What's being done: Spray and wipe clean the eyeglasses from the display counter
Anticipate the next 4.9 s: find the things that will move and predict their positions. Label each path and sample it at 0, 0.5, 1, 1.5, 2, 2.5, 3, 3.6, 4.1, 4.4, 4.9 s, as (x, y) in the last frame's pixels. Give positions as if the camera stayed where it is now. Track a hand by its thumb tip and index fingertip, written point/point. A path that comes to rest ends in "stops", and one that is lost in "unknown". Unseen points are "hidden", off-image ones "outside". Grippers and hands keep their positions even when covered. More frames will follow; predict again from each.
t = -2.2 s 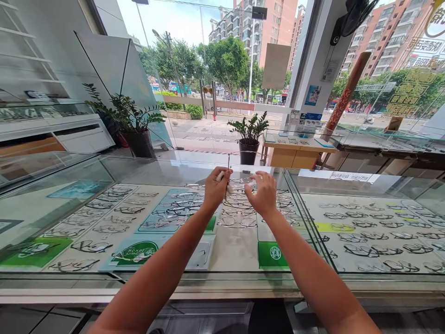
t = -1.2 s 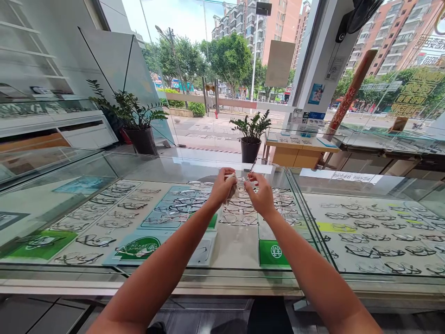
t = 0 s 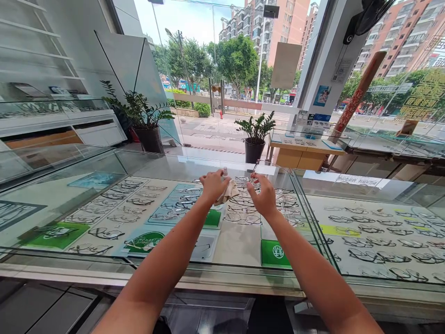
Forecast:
beige cleaning cloth: (229, 190) (229, 190) (229, 190) (229, 190) (229, 190) (229, 190) (229, 190) (229, 190) (229, 190) (226, 190) (238, 180)
small spray bottle: (225, 174) (230, 167) (228, 178) (236, 182) (235, 181) (236, 187) (224, 169) (226, 177) stops
left hand: (229, 178)/(226, 174) (235, 167)/(234, 163) (221, 155)/(231, 181) (240, 170)/(242, 183) (240, 169)/(241, 184) (247, 175)/(243, 188) (226, 174)/(225, 171) (225, 183)/(226, 175) (230, 178)/(224, 183) (230, 188)/(226, 191) (234, 172)/(237, 171)
right hand: (248, 183)/(249, 177) (254, 179)/(252, 174) (251, 186)/(246, 185) (248, 189)/(242, 190) (252, 186)/(245, 185) (260, 179)/(253, 176) (263, 178)/(256, 175) stops

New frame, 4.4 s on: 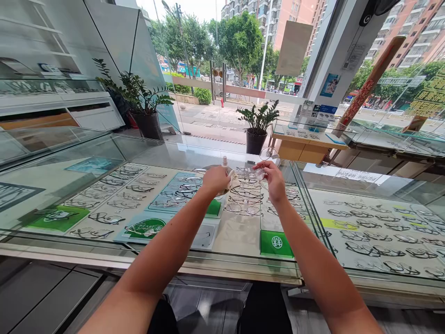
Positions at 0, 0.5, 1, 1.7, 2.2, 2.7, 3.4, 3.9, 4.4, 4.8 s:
thin metal-framed eyeglasses: (252, 172) (257, 169) (258, 169) (257, 164) (259, 164) (258, 162) (274, 122) (288, 107) stops
beige cleaning cloth: (228, 180) (244, 170) (249, 178) (249, 184) (255, 184) (255, 181) (290, 132) (289, 124) (280, 115) (291, 121)
left hand: (231, 179)/(227, 181) (236, 162)/(239, 161) (249, 165)/(251, 171) (252, 170)/(253, 178) (258, 176)/(257, 181) (262, 178)/(260, 178) (281, 147)/(275, 145) (297, 133)/(288, 129) (288, 117)/(276, 136) (285, 121)/(277, 139)
right hand: (265, 169)/(257, 166) (266, 167)/(259, 163) (264, 167)/(258, 163) (259, 171)/(252, 168) (261, 170)/(254, 166) (261, 169)/(253, 165) (282, 123)/(263, 135) (301, 101)/(272, 114) (290, 108)/(261, 117) (297, 102)/(269, 117)

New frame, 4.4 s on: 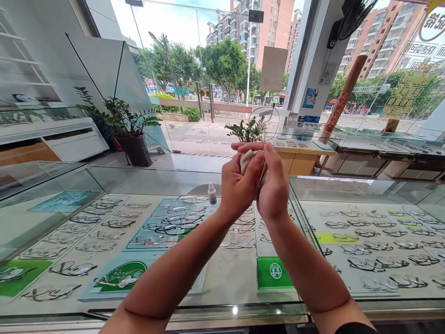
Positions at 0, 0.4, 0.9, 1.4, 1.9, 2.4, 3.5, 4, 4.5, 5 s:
thin metal-framed eyeglasses: (264, 141) (268, 140) (266, 142) (267, 141) (264, 142) (263, 142) (259, 140) (254, 153) (244, 162) (244, 162)
beige cleaning cloth: (252, 165) (261, 172) (256, 169) (258, 173) (255, 170) (255, 167) (254, 169) (239, 160) (226, 153) (230, 157)
left hand: (267, 151)/(259, 167) (266, 154)/(262, 169) (273, 157)/(265, 165) (264, 153)/(261, 165) (273, 167)/(267, 166) (263, 148)/(259, 163) (261, 146)/(260, 161) unknown
right hand: (268, 143)/(240, 153) (275, 134)/(248, 150) (271, 138)/(245, 154) (271, 135)/(248, 149) (270, 137)/(250, 151) (265, 137)/(240, 148) (263, 136)/(242, 142) (276, 132)/(257, 140) (238, 147)/(228, 166) (241, 146)/(232, 166)

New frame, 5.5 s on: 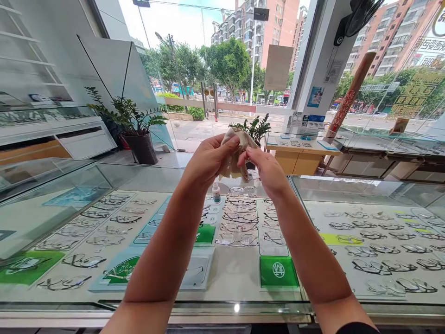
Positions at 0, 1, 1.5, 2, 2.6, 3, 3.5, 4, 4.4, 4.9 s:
thin metal-framed eyeglasses: (249, 160) (249, 160) (249, 159) (247, 161) (254, 164) (253, 158) (257, 163) stops
beige cleaning cloth: (236, 153) (237, 151) (240, 148) (240, 150) (242, 150) (243, 149) (246, 156) (247, 151) stops
left hand: (244, 136)/(241, 146) (249, 144)/(241, 152) (254, 143)/(246, 151) (245, 129)/(241, 142) (243, 138)/(243, 148) (258, 150)/(251, 149) (246, 135)/(246, 154) (261, 150)/(255, 147) (244, 128)/(245, 151) (261, 144)/(253, 146)
right hand: (245, 145)/(240, 168) (245, 145)/(238, 171) (246, 147)/(238, 175) (237, 152)/(237, 177) (252, 150)/(243, 174) (247, 153)/(247, 175) (252, 156)/(257, 177) (255, 153)/(259, 174) (249, 156)/(255, 179) (250, 156)/(255, 177)

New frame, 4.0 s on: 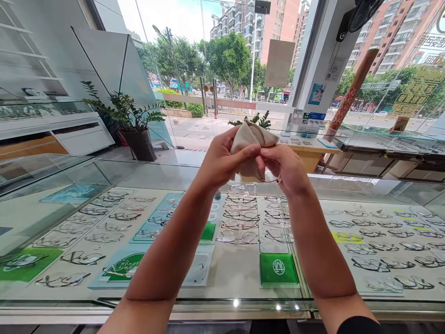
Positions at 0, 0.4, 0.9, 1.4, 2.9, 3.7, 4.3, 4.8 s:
thin metal-framed eyeglasses: (261, 156) (259, 159) (262, 156) (263, 156) (260, 136) (274, 132) (303, 136) (271, 160)
beige cleaning cloth: (250, 148) (249, 150) (251, 148) (249, 151) (236, 144) (255, 146) (258, 179) (223, 145)
left hand: (265, 147)/(258, 143) (247, 123)/(248, 147) (265, 140)/(256, 143) (254, 144)/(250, 145) (215, 110)/(234, 121) (256, 130)/(272, 142) (262, 154)/(264, 166) (252, 158)/(242, 126)
right hand: (258, 150)/(262, 172) (252, 153)/(258, 176) (253, 153)/(258, 174) (256, 152)/(261, 176) (260, 139)/(251, 156) (272, 138)/(259, 138) (303, 124)/(285, 123) (269, 145)/(266, 165)

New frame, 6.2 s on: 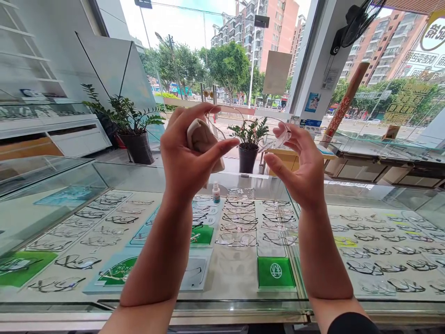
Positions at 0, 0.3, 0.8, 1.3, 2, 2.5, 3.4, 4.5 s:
thin metal-framed eyeglasses: (252, 135) (252, 133) (253, 135) (257, 135) (255, 147) (253, 147) (262, 147) (256, 136)
beige cleaning cloth: (204, 141) (207, 142) (210, 144) (206, 146) (213, 154) (211, 153) (220, 157) (219, 150)
left hand: (240, 140)/(225, 110) (243, 139)/(222, 108) (247, 144)/(226, 106) (245, 144)/(227, 118) (246, 155)/(235, 138) (246, 155)/(230, 137) (246, 155)/(237, 136) (242, 145)/(234, 119)
right hand: (266, 155)/(276, 122) (271, 149)/(282, 117) (271, 153)/(283, 122) (276, 154)/(286, 128) (271, 160)/(276, 144) (267, 161)/(271, 145) (272, 159)/(277, 136) (270, 151)/(276, 130)

